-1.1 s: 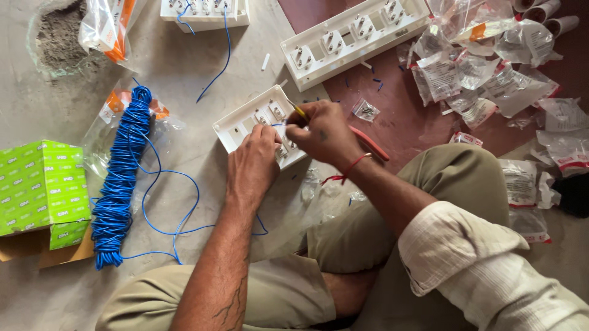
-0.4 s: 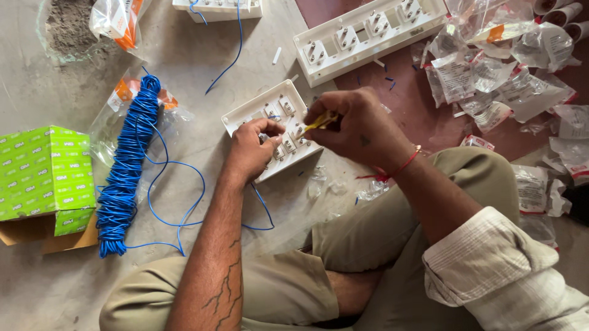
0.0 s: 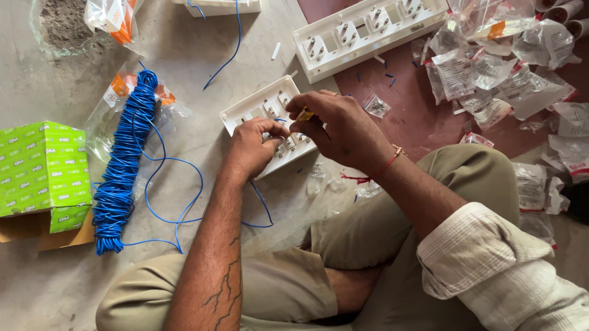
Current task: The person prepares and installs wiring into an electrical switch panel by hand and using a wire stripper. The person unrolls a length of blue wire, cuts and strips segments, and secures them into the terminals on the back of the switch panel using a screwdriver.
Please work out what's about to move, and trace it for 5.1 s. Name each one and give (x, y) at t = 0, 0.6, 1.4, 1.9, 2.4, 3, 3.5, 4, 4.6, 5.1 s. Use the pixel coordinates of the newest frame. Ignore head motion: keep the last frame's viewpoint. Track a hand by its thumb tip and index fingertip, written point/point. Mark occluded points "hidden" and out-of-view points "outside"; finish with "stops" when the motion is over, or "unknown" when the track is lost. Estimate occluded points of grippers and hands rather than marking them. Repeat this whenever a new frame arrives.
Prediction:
yellow screwdriver: (302, 116) (291, 125) (275, 131) (266, 134) (314, 116) (320, 109) (308, 115) (299, 122) stops
short blue wire segment: hidden hidden hidden hidden (296, 138) (303, 136) (305, 130) (300, 131) (294, 132) (294, 134)
left hand: (280, 142)/(285, 133) (280, 142)/(284, 131) (278, 142)/(283, 131) (280, 140)/(285, 131) (281, 141)/(285, 130) (294, 135)/(287, 131) (286, 136)/(290, 130) stops
right hand: (293, 125)/(292, 108) (278, 139)/(283, 118) (283, 134)/(280, 131) (281, 135)/(285, 129) (313, 134)/(305, 118) (303, 120)/(310, 107) (307, 122)/(308, 120) (307, 126)/(304, 126) (307, 128)/(303, 126) (305, 130)/(303, 127)

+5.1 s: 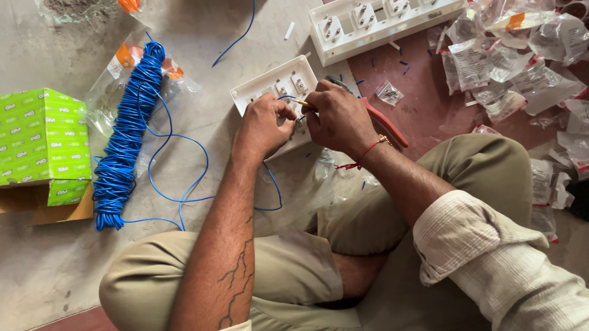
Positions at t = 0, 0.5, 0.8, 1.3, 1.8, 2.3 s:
yellow screwdriver: (305, 104) (304, 100) (321, 94) (321, 97) (324, 92) (326, 90)
short blue wire segment: (300, 119) (300, 119) (310, 109) (301, 118) stops
right hand: (311, 115)/(310, 112) (310, 115)/(309, 113) (315, 114)/(318, 100) (306, 115)/(318, 109) (309, 108)/(314, 103) (312, 107)/(319, 103)

